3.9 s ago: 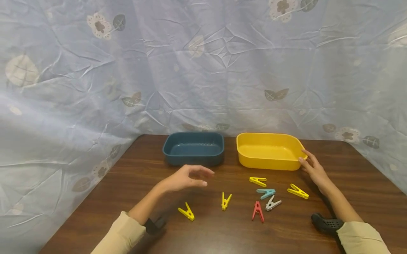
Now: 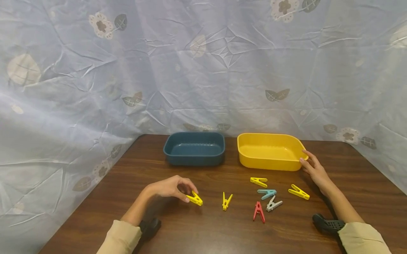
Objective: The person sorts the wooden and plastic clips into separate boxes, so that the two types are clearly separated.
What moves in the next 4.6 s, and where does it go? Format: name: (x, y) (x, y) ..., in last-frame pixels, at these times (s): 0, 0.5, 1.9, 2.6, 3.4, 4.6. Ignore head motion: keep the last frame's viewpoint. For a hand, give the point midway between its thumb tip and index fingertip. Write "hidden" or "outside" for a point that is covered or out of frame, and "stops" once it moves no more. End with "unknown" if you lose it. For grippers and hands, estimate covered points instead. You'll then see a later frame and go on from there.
yellow plastic clothespin: (196, 200) (210, 181) (235, 152) (246, 144) (248, 147) (246, 148)
left hand: (193, 197) (207, 180) (232, 152) (244, 145) stops

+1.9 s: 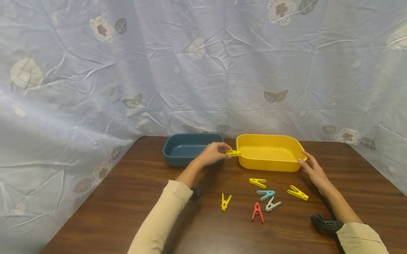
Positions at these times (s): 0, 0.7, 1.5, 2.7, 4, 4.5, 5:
yellow plastic clothespin: (233, 153) (245, 145) (247, 148) (245, 149) (248, 156) stops
left hand: (231, 153) (243, 146) (245, 149) (244, 148) (241, 163) (231, 183) (226, 196)

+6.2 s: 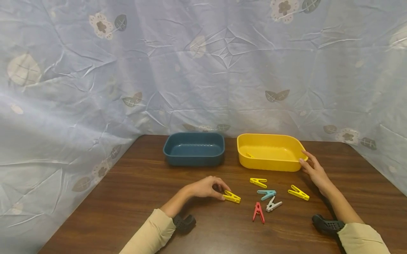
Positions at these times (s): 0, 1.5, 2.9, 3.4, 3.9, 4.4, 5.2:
yellow plastic clothespin: (232, 197) (239, 181) (246, 156) (249, 150) (254, 148) stops
left hand: (227, 195) (234, 180) (241, 157) (245, 151) (250, 148) stops

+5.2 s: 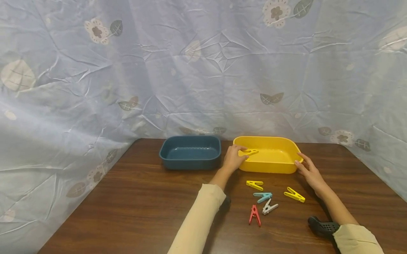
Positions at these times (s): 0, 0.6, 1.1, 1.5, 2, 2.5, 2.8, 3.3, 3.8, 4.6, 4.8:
yellow plastic clothespin: (250, 152) (262, 157) stops
left hand: (247, 153) (246, 150) (248, 152) (248, 153) (252, 171) (249, 184) (249, 184) (249, 184) (250, 185) (249, 182) (249, 181)

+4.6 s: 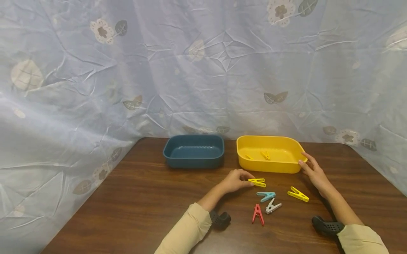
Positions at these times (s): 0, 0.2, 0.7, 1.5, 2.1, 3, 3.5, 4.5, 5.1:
yellow plastic clothespin: (257, 182) (257, 181) (257, 180) (258, 176) (260, 159) (257, 153) (258, 153) (263, 159) (263, 159)
left hand: (253, 181) (253, 181) (253, 180) (254, 176) (256, 160) (255, 153) stops

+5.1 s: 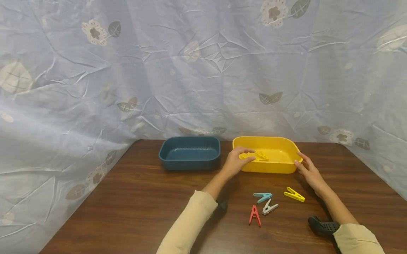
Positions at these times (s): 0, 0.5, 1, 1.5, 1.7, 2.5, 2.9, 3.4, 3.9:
light blue plastic clothespin: (263, 196) (263, 196) (263, 196) (264, 195) (264, 194) (263, 193) (263, 191) (262, 187) (261, 184)
left hand: (253, 154) (257, 174) (264, 189) (262, 194) (261, 194) (259, 192) (259, 191) (258, 187) (258, 184)

